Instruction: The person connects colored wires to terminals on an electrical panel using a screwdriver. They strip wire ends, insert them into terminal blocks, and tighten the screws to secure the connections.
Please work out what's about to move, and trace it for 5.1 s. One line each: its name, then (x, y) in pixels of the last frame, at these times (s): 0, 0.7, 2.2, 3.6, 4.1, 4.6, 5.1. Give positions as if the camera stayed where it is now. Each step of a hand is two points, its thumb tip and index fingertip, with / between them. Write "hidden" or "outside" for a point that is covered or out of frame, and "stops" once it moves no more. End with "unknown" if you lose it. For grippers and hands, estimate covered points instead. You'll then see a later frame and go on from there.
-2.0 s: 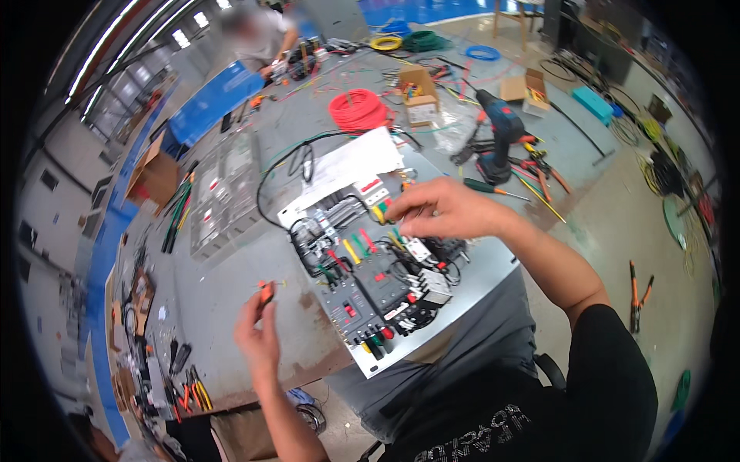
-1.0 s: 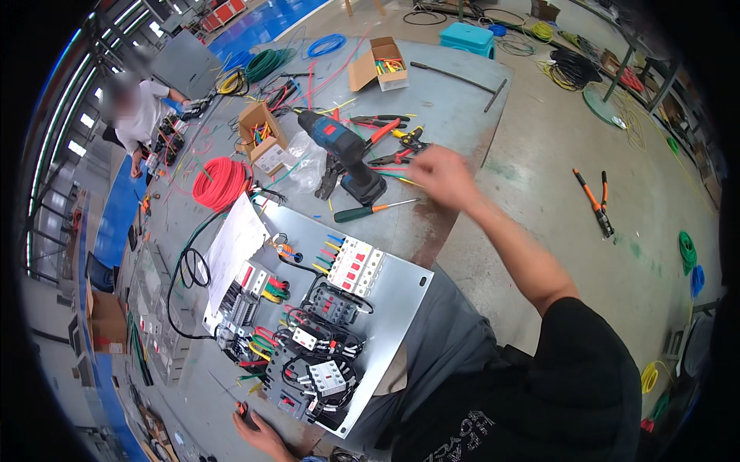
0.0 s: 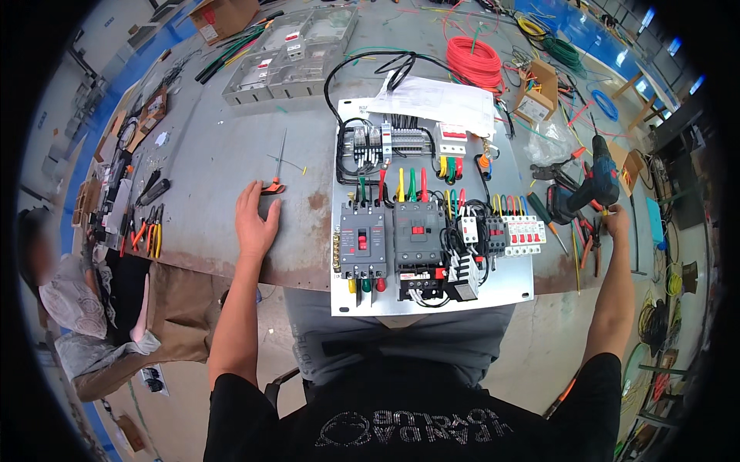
yellow wire with ring lug: (353, 201) (370, 193) (359, 195) (372, 199) (365, 195) (351, 201) (351, 201)
green wire with ring lug: (362, 188) (362, 188) (362, 188) (362, 188) (362, 188) (358, 163) (362, 159)
left hand: (274, 202)/(259, 182) (349, 195)/(356, 188) (362, 191)/(339, 195) (359, 191)/(355, 186) (366, 191)/(352, 185) (364, 193)/(361, 182) (367, 159)/(366, 154)
right hand: (604, 216)/(609, 209) (392, 205)/(389, 170) (350, 169)/(361, 161) (352, 195)/(375, 184) (357, 183)/(367, 181) (362, 175)/(381, 174) (363, 191)/(379, 191)

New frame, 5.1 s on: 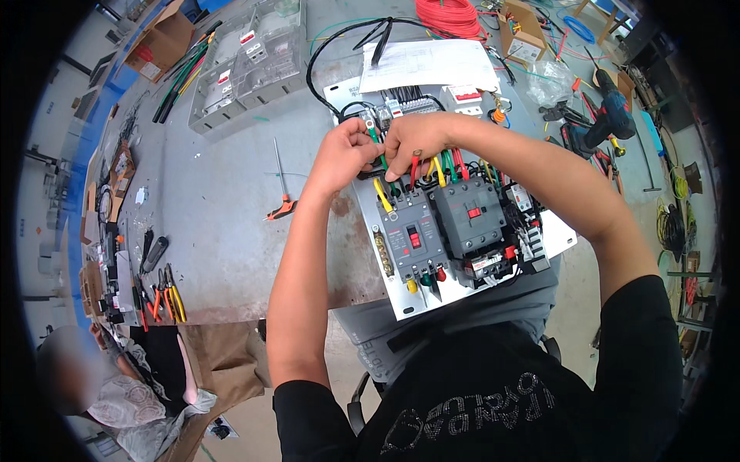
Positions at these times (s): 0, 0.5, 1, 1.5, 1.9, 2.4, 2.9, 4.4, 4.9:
green wire with ring lug: (379, 148) (380, 151) (380, 150) (396, 172) (399, 180) (403, 190) stops
red wire with ring lug: (415, 169) (415, 169) (415, 169) (415, 169) (415, 169) (418, 172) (400, 147) (407, 167) (403, 162)
left hand: (379, 146)/(376, 141) (380, 142)/(375, 142) (379, 143)/(376, 138) (389, 191)/(395, 160) (401, 214)/(400, 185) (404, 156)/(396, 136) (385, 119)/(379, 124) (399, 199)/(416, 181) (396, 195)/(409, 178)
right hand: (387, 181)/(403, 176) (397, 179)/(406, 176) (393, 179)/(414, 167) (400, 170)/(414, 166) (398, 175)/(416, 171) (393, 163)/(406, 161) (404, 175)/(414, 168) (411, 173)/(432, 169) (407, 174)/(428, 172)

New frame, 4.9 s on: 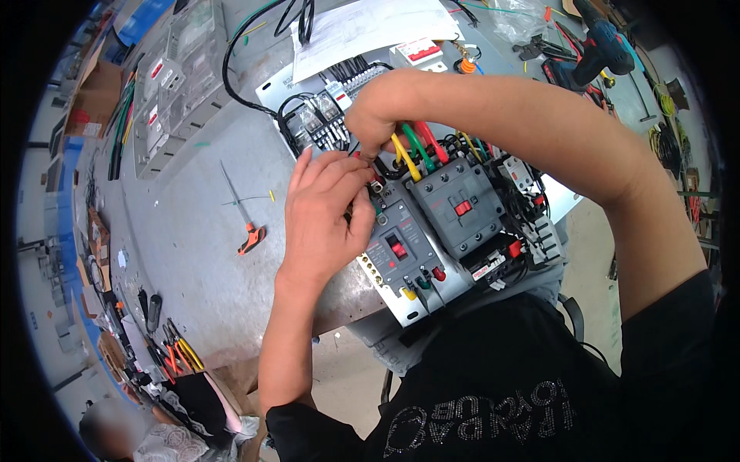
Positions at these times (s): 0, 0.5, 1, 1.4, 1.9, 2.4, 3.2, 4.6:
yellow wire with ring lug: (349, 208) (349, 208) (349, 208) (349, 208) (320, 207) (318, 202) (321, 201) (334, 197)
red wire with ring lug: (362, 156) (361, 156) (374, 172) stops
left hand: (364, 198)/(374, 172) (362, 199)/(372, 180) (333, 189)/(337, 152) (356, 228)/(322, 177) (322, 226)/(302, 199) (314, 219)/(316, 216) (327, 218)/(318, 200) (323, 216)/(328, 202)
right hand: (374, 158)/(398, 150) (374, 158)/(396, 152) (372, 130)/(378, 112) (592, 131)/(589, 130) (602, 108)/(604, 109) (586, 87)/(587, 82) (554, 119)/(554, 116) (604, 88)/(593, 66)

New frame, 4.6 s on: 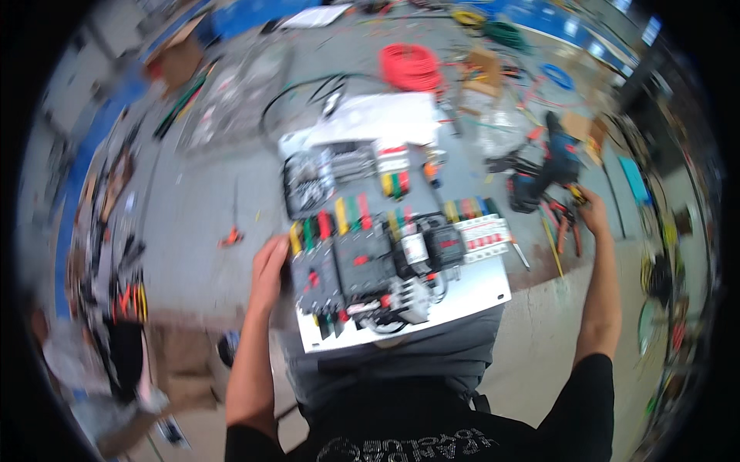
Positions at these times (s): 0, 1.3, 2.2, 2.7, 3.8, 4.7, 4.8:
black and yellow T-handle wrench: (576, 194) (244, 210) (250, 215) (254, 223) (266, 228) (232, 234) (244, 232)
yellow wire with ring lug: (295, 239) (311, 247) (298, 260) (300, 260) (297, 260) hidden hidden
left hand: (281, 248)/(290, 242) (297, 239)/(303, 229) (301, 273)/(300, 247) (304, 267)/(303, 247) (295, 237)/(302, 233) (306, 237)/(301, 226) (307, 237)/(307, 224)
right hand: (578, 206)/(573, 185) (296, 212)/(300, 196) (288, 246)/(272, 227) (280, 246)/(279, 225) (247, 220)/(297, 199) (235, 280)/(256, 252) (256, 276)/(271, 245)

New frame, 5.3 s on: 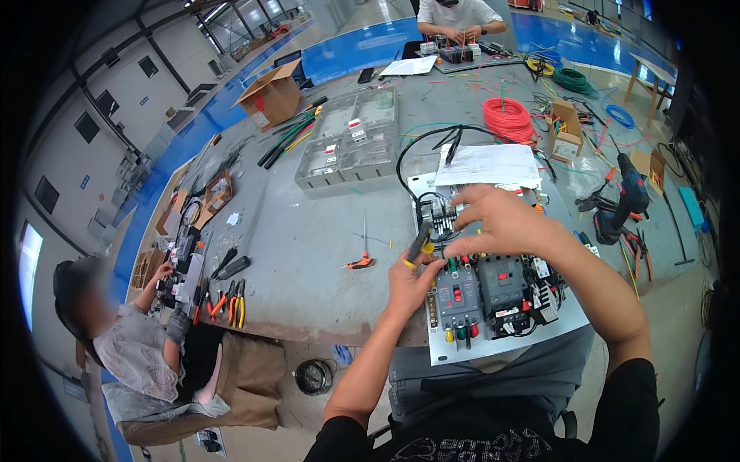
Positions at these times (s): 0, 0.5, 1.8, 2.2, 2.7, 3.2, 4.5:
black and yellow T-handle wrench: (422, 246) (448, 240) (438, 242) (447, 235) (449, 234) (463, 243) (435, 238)
left hand: (441, 265)/(436, 261) (446, 264)/(439, 256) (450, 274)/(448, 262) (451, 273)/(447, 268) (448, 273)/(446, 269) (451, 279)/(447, 270) (444, 278)/(445, 271)
right hand: (456, 257)/(465, 233) (434, 266)/(451, 247) (435, 267)/(446, 256) (440, 265)/(449, 254) (439, 267)/(448, 256) (439, 269)/(450, 258) (436, 272)/(439, 259)

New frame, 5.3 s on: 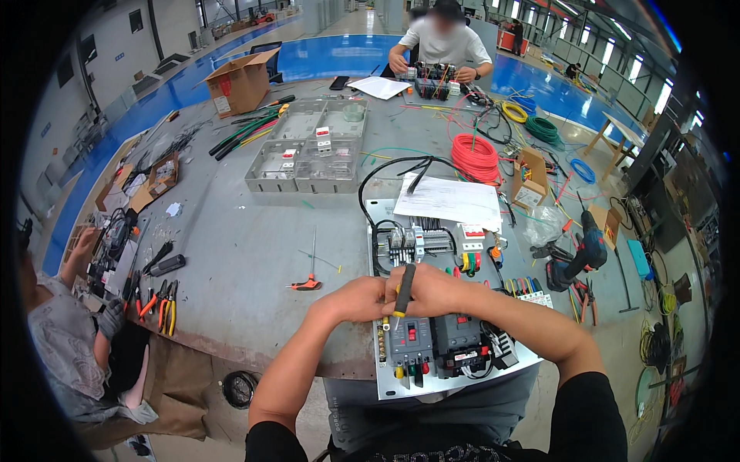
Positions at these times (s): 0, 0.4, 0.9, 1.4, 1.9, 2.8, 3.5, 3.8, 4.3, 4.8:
black and yellow T-handle wrench: (402, 293) (407, 275) (403, 261) (397, 261) (418, 206) (394, 293) (397, 237) (414, 244) (417, 252) (400, 233)
yellow wire with ring lug: (386, 320) (387, 320) (388, 319) (389, 318) (388, 306) hidden (393, 289) (394, 286) (392, 285) (393, 277)
left hand: (396, 312)/(395, 297) (403, 313)/(397, 303) (402, 307)/(400, 301) (402, 307)/(398, 300) (389, 287)/(392, 289) (384, 325)/(387, 319) (396, 288)/(394, 280) (396, 285)/(395, 276) (396, 283)/(391, 272) (397, 276)/(391, 262)
right hand: (392, 309)/(398, 299) (392, 299)/(399, 289) (388, 295)/(404, 288) (396, 295)/(400, 287) (398, 262)/(403, 260) (389, 323)/(385, 309) (393, 288)/(394, 279) (400, 286)/(401, 279) (401, 290)/(397, 282) (393, 277)/(397, 271)

